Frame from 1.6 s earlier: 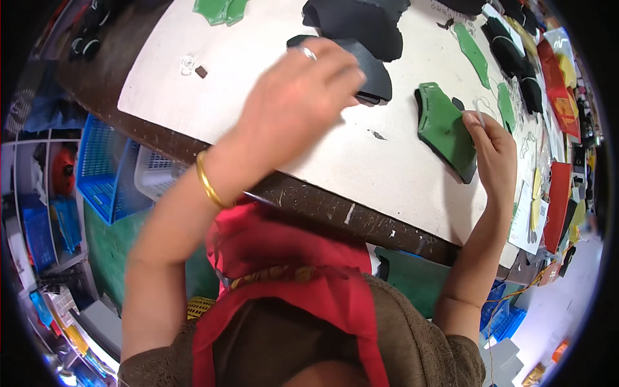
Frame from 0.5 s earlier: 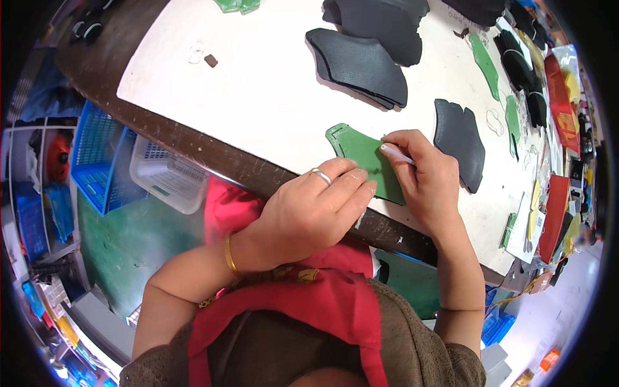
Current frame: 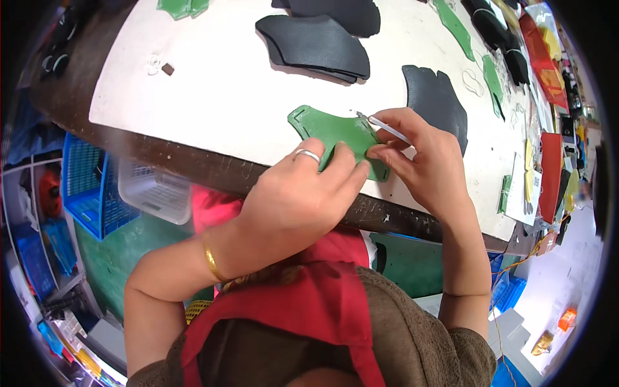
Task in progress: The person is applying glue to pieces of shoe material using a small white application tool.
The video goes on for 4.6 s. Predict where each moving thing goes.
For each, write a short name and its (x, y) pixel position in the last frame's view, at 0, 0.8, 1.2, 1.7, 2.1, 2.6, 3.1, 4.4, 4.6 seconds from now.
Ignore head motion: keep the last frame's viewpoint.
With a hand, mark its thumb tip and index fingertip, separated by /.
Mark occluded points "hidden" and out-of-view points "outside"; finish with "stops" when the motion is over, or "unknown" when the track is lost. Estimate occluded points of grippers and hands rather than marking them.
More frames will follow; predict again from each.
green slotted template: (339, 135) (335, 139) (339, 139) (337, 141) (397, 122) (453, 102) (339, 143) stops
thin white applicator pen: (390, 131) (320, 83) (423, 122) (418, 171) (450, 102) (502, 110) (375, 123) (382, 118) (406, 117)
black leather shoe piece: (314, 45) (314, 45) (314, 45) (314, 45) (314, 45) (355, 85) hidden hidden hidden
left hand: (328, 186)/(352, 156) (351, 207)/(365, 170) (354, 204)/(370, 174) (345, 194)/(359, 173) (345, 150)/(362, 139) (316, 109)/(336, 94) (318, 189)/(331, 168) (323, 185)/(342, 160) (331, 192)/(350, 163)
right hand: (377, 148)/(380, 119) (291, 95)/(310, 92) (397, 104)/(391, 112) (412, 140)/(412, 154) (420, 106)/(416, 101) (481, 97)/(470, 94) (359, 123)/(361, 117) (370, 147)/(373, 124) (394, 120)/(401, 114)

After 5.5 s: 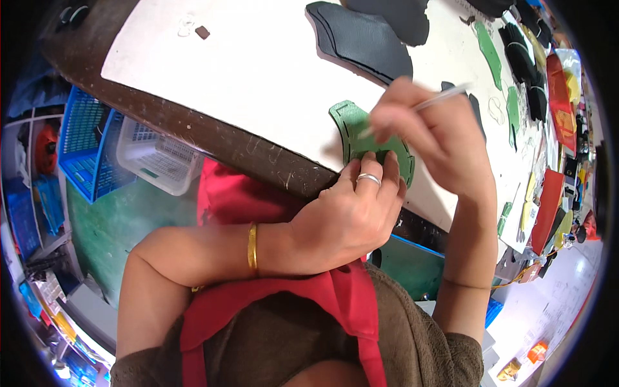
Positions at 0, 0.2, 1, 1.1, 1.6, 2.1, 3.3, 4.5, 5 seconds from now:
green slotted template: (368, 138) (363, 145) (369, 139) (368, 138) (364, 130) (484, 129) (461, 127) (363, 138) (366, 137)
thin white applicator pen: (421, 106) (369, 104) (447, 143) (443, 157) (402, 118) (527, 158) (514, 160) (402, 131) (413, 127)
black leather shoe piece: (363, 41) (363, 41) (363, 41) (363, 41) (363, 41) (380, 42) (389, 41) hidden hidden
left hand: (373, 206)/(386, 174) (373, 213)/(381, 177) (372, 190)/(383, 165) (371, 189)/(382, 165) (359, 185)/(376, 173) (334, 54)/(353, 44) (348, 55)/(365, 47) (341, 181)/(359, 162) (335, 179)/(359, 160)
right hand: (372, 112)/(376, 116) (342, 121)/(354, 117) (421, 133)/(419, 132) (418, 147)/(422, 151) (399, 134)/(399, 124) (504, 127)/(497, 126) (492, 127)/(483, 122) (389, 126)/(391, 119) (395, 148)/(402, 122)

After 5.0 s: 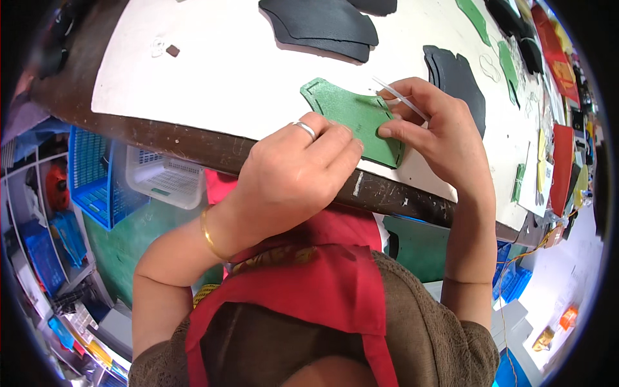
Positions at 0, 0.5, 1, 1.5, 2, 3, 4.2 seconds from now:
green slotted template: (353, 118) (354, 119) (352, 120) (351, 119) (352, 118) (398, 108) (351, 113)
thin white applicator pen: (401, 99) (444, 109) (342, 56) (435, 103) (445, 106) (465, 111) (477, 86)
black leather shoe piece: (321, 19) (321, 19) (321, 19) (321, 19) (321, 19) (344, 113) hidden
left hand: (327, 167)/(348, 142) (356, 186)/(371, 153) (363, 190)/(376, 157) (363, 188)/(378, 159) (349, 173)/(366, 153) (335, 169)/(349, 153) (352, 175)/(370, 139)
right hand: (386, 124)/(389, 95) (422, 76)/(414, 89) (309, 74)/(318, 69) (407, 90)/(406, 96) (429, 94)/(416, 100) (430, 91)/(426, 87) (427, 70)/(428, 72)

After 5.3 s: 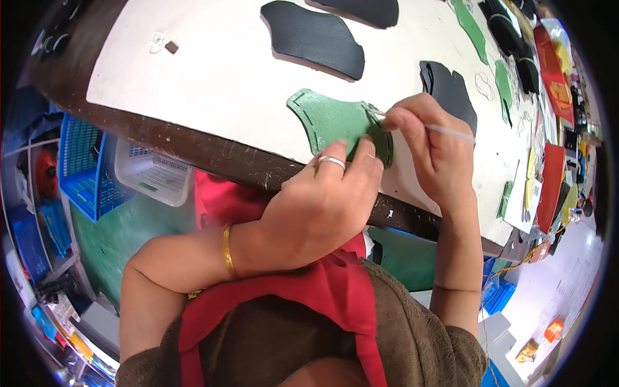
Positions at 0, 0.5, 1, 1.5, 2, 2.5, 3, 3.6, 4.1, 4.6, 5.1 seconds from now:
green slotted template: (339, 124) (341, 124) (465, 105) (463, 101) (433, 98) (339, 132) (344, 132) (314, 118) (329, 132) (342, 133) (340, 131)
thin white applicator pen: (426, 126) (387, 92) (504, 112) (515, 119) (491, 116) (375, 134) (391, 123) (368, 114) (350, 84) (448, 136) (420, 124)
black leather shoe piece: (312, 39) (312, 39) (312, 39) (312, 39) (353, 134) hidden hidden hidden hidden hidden hidden
left hand: (352, 186)/(368, 157) (337, 174)/(357, 154) (280, 161)/(279, 103) (284, 60)/outside (327, 153)/(345, 139) (322, 181)/(336, 161) (329, 175)/(352, 153) (349, 206)/(360, 169) (352, 195)/(361, 167) (345, 181)/(368, 161) (341, 176)/(365, 156)
right hand: (393, 117)/(399, 120) (380, 112)/(384, 103) (491, 103)/(489, 100) (496, 98)/(485, 98) (463, 95)/(454, 93) (359, 122)/(368, 114) (376, 149)/(381, 119) (325, 138)/(343, 131) (310, 87)/(326, 82) (437, 115)/(411, 124) (384, 117)/(387, 117)

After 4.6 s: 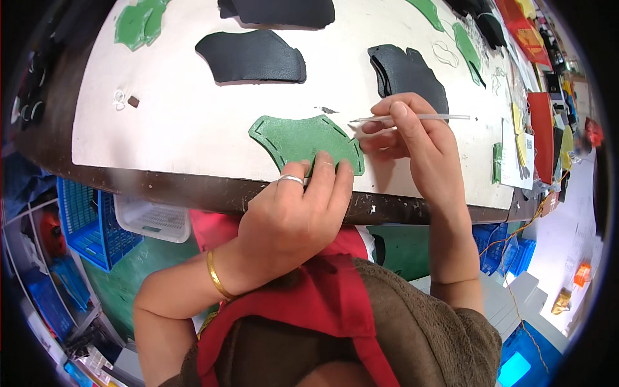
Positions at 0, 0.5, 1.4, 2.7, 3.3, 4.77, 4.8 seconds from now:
green slotted template: (306, 143) (302, 141) (307, 142) (298, 144) (284, 143) (288, 145) (291, 143)
thin white applicator pen: (411, 117) (379, 114) (379, 99) (331, 127) (317, 139) (302, 106) (318, 98)
black leather shoe piece: (251, 56) (251, 56) (251, 56) (246, 137) hidden hidden hidden
left hand: (320, 188)/(337, 164) (315, 184)/(333, 159) (310, 187)/(328, 167) (290, 187)/(297, 173) (291, 193)/(298, 167) (335, 199)/(335, 165) (334, 198)/(335, 164)
right hand: (393, 100)/(371, 115) (339, 117)/(345, 115) (356, 89)/(342, 77) (310, 122)/(312, 113) (296, 126)/(302, 112) (262, 107)/(271, 98) (277, 101)/(287, 94)

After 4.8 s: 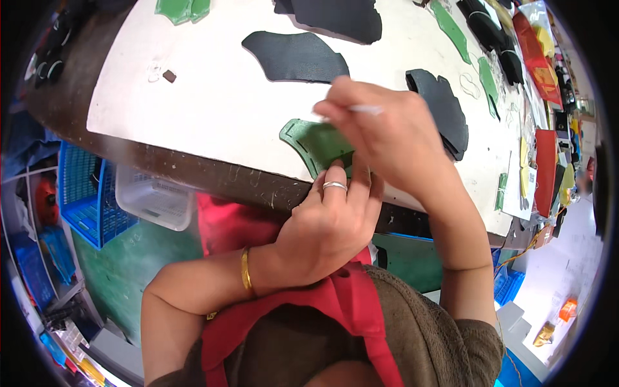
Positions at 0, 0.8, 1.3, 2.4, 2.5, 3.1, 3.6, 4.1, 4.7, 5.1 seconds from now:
green slotted template: (324, 147) (333, 143) (447, 108) (334, 143) (332, 143) (333, 144) (325, 151) (332, 142) (335, 140) (336, 146)
thin white applicator pen: (362, 109) (453, 109) (487, 112) (365, 133) (368, 128) (430, 122) (309, 106) (425, 122) (502, 157) hidden
left hand: (357, 204)/(362, 173) (338, 187)/(356, 168) (277, 88)/(292, 67) (320, 190)/(334, 167) (321, 187)/(333, 169) (348, 197)/(358, 167) (359, 201)/(365, 168) (353, 188)/(366, 162) (337, 175)/(350, 162) (318, 168)/(330, 164)
right hand: (324, 105)/(333, 99) (385, 115)/(378, 114) (473, 99)/(468, 100) (352, 128)/(354, 114) (359, 134)/(362, 116) (375, 121)/(386, 120) (293, 110)/(292, 101) (381, 110)/(382, 115) (495, 164)/(488, 153) (554, 198)/(558, 198)

